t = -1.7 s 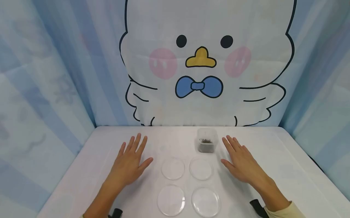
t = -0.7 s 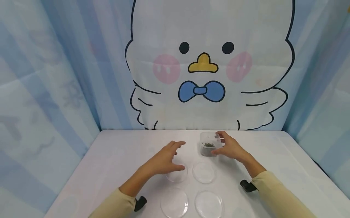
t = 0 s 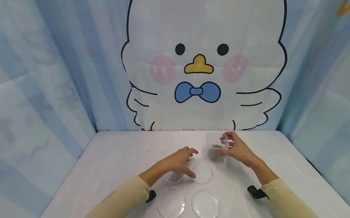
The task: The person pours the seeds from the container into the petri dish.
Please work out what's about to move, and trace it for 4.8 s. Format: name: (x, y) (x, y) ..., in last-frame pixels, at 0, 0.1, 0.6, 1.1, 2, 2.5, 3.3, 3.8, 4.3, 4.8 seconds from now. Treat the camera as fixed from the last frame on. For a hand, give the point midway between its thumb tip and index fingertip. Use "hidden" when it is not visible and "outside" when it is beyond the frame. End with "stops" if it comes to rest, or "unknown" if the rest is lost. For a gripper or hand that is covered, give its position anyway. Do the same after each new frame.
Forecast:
clear square plastic seed container: (217, 146) (218, 146) (223, 147) (224, 149) (220, 151) (219, 152) (216, 155) (215, 157) stops
right hand: (220, 142) (222, 143) (227, 143) (228, 147) (224, 151) (222, 152) (217, 154) (215, 156) (214, 157) (212, 157)

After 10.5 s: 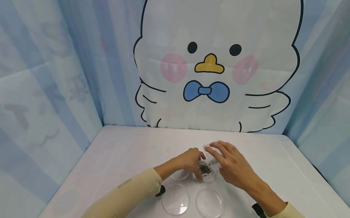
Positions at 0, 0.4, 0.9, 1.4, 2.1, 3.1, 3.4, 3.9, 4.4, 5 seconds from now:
clear square plastic seed container: (214, 155) (214, 155) (213, 156) (213, 157) (212, 158) (219, 146) (217, 144) (213, 144) stops
left hand: (204, 169) (204, 168) (204, 169) (204, 168) (204, 169) (204, 168) (204, 168) (204, 168) (205, 168) (203, 160)
right hand: (213, 157) (213, 158) (212, 159) (212, 160) (211, 160) (224, 145) (220, 141) (217, 142) (217, 142) (225, 144)

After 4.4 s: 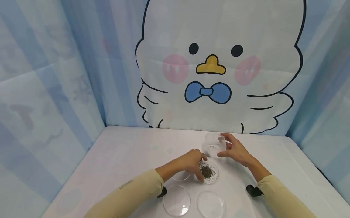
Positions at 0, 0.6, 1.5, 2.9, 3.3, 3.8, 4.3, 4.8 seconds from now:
clear round petri dish lid: (180, 171) (180, 171) (180, 171) (180, 169) (182, 166) (190, 162) (200, 161) (203, 162)
left hand: (206, 170) (204, 161) (175, 166) (182, 165) (185, 162) (194, 161) (202, 161) (205, 163)
right hand: (219, 143) (226, 145) (210, 168) stops

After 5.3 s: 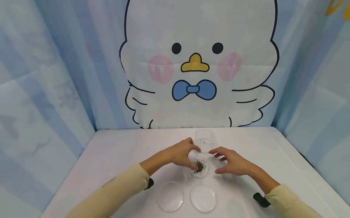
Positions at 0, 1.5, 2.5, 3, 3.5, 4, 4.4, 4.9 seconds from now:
left hand: (200, 159) (208, 169) (174, 157) (164, 158) (174, 166) (189, 181) (200, 191) (202, 194)
right hand: (212, 161) (219, 161) (215, 152) (216, 150) (215, 142) (211, 140) stops

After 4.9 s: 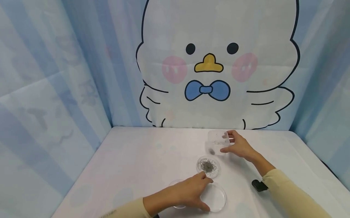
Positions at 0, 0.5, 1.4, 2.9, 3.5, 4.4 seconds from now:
clear square plastic seed container: (218, 143) (227, 147) (234, 170) (228, 182) (225, 182) (224, 184)
right hand: (223, 141) (232, 145) (237, 169) (228, 180) (225, 179) (224, 181)

